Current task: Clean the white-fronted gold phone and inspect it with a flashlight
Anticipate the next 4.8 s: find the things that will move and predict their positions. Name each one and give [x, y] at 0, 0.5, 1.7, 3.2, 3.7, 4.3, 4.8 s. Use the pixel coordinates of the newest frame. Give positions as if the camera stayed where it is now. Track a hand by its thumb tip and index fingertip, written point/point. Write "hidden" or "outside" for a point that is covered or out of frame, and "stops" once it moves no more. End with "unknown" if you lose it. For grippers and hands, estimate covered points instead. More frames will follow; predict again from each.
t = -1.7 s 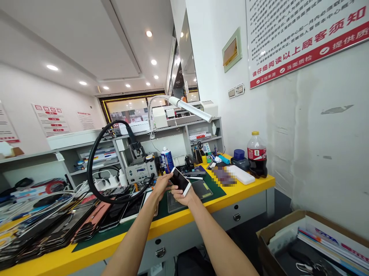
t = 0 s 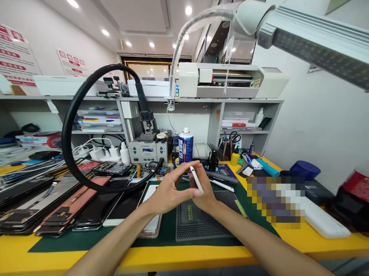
white-fronted gold phone: [196, 180] [197, 188] [184, 176] [194, 188] [196, 183] stops
left hand: [200, 190]/[200, 162] [195, 186]/[202, 173] [172, 158]/[176, 167] [191, 192]/[198, 180] [194, 189]/[202, 184] [192, 190]/[203, 183] [194, 192]/[206, 185]
right hand: [187, 178]/[186, 167] [188, 182]/[185, 175] [184, 170]/[182, 183] [189, 175]/[189, 183] [192, 176]/[194, 184] [193, 175]/[197, 183] [193, 177]/[198, 184]

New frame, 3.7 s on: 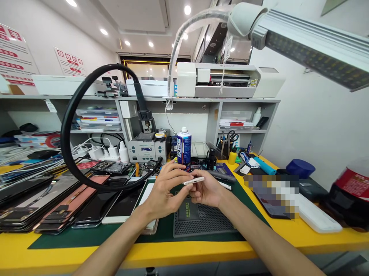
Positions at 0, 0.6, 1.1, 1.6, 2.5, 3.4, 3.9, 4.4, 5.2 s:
white-fronted gold phone: [193, 181] [193, 181] [195, 183] [194, 182] [193, 179] [190, 178] [197, 168] [205, 169] [206, 168]
left hand: [191, 186]/[198, 182] [189, 187]/[199, 180] [191, 189]/[202, 182] [193, 191]/[199, 183] [193, 192]/[203, 188] [189, 184]/[193, 179] [181, 178]/[188, 172] [185, 183]/[193, 177] [184, 186]/[197, 176]
right hand: [190, 174]/[192, 182] [191, 173]/[194, 181] [191, 175]/[195, 182] [190, 174]/[193, 182] [191, 178]/[189, 185] [191, 169]/[190, 182] [191, 170]/[180, 174] [193, 181]/[190, 174] [191, 183]/[187, 175]

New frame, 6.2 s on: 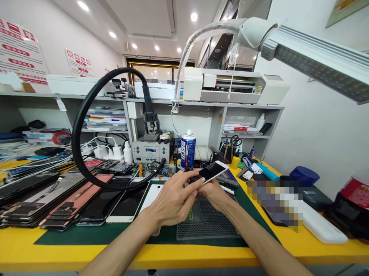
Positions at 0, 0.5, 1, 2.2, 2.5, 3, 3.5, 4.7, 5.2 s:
white-fronted gold phone: [210, 172] [210, 173] [212, 172] [208, 176] [206, 176] [186, 177] [177, 182] [178, 187] [167, 185]
grey pen-shaped electric tool: [229, 182] [229, 182] [229, 182] [229, 182] [229, 182] [229, 182] [229, 182] [212, 179] [221, 178]
left hand: [192, 192]/[205, 181] [189, 192]/[205, 181] [199, 201]/[208, 179] [207, 214]/[214, 187] [206, 214]/[214, 190] [193, 183]/[196, 177] [176, 161]/[176, 172] [182, 173]/[188, 168] [164, 161]/[176, 168]
right hand: [195, 192]/[190, 177] [195, 192]/[194, 189] [194, 192]/[190, 180] [190, 183]/[191, 172] [191, 184]/[197, 170] [186, 188]/[190, 179] [180, 185]/[182, 190] [220, 183]/[221, 177] [233, 184]/[229, 178]

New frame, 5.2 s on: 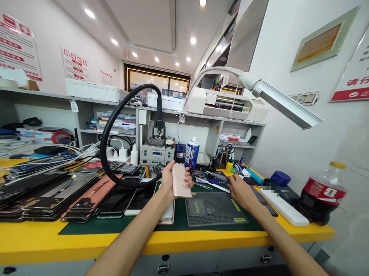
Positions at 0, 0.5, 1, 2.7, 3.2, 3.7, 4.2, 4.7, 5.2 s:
white-fronted gold phone: [180, 181] [181, 181] [180, 181] [188, 192] [188, 191] [187, 193] [188, 193] [187, 192] [190, 190]
grey pen-shaped electric tool: [221, 178] [226, 178] [226, 179] [213, 202] [212, 200] [211, 202] [210, 199] [215, 189] [216, 187]
black flashlight: [213, 165] [213, 165] [213, 165] [213, 165] [213, 165] [214, 164] [222, 165] [227, 168] [231, 171]
left hand: [178, 161]/[188, 167] [175, 164]/[185, 169] [175, 165]/[184, 170] [199, 179]/[204, 181] [198, 178]/[203, 181] [199, 178]/[203, 182] [200, 181]/[201, 183] [201, 175]/[198, 179] unknown
right hand: [229, 184]/[226, 179] [230, 184]/[228, 178] [226, 184]/[225, 181] [224, 176]/[225, 174] [223, 175]/[224, 174] [214, 161]/[216, 161] [225, 158]/[223, 162] [231, 155]/[224, 164] [236, 156]/[230, 165]

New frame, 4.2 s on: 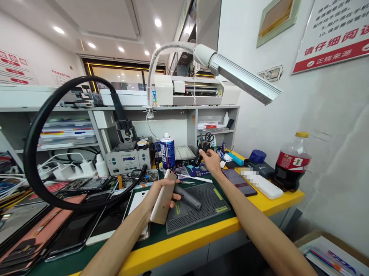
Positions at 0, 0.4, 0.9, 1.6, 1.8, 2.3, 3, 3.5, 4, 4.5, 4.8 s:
white-fronted gold phone: [163, 198] [161, 197] [164, 194] [168, 189] [167, 191] [170, 193] [159, 185] [150, 177] [146, 177] [135, 174] [136, 175]
grey pen-shaped electric tool: [188, 198] [193, 186] stops
black flashlight: [200, 156] [203, 159] [208, 162] [195, 159] [178, 154] [183, 161] [169, 177] [161, 196] [157, 217] [154, 217] [154, 215]
right hand: [202, 149]/[201, 153] [207, 145]/[201, 156] [211, 146]/[205, 157] [201, 140]/[193, 152] [171, 141]/[175, 151] [177, 150]/[177, 163] [161, 175]/[157, 175] [152, 196]/[148, 196] [146, 215]/[140, 219] [144, 215]/[138, 217] [144, 214]/[137, 216]

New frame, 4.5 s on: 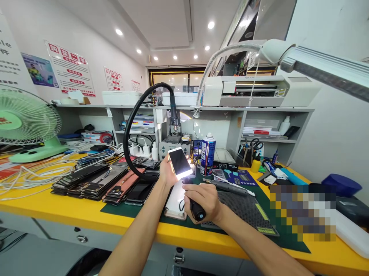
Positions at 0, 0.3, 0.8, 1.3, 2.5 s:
white-fronted gold phone: [180, 163] [180, 164] [182, 167] hidden [186, 169]
black flashlight: [194, 203] [195, 202] [195, 201] [195, 200] [218, 170]
right hand: [188, 199]/[183, 198] [188, 198]/[183, 196] [188, 196]/[183, 195] [188, 194]/[183, 193] [230, 158]/[212, 176]

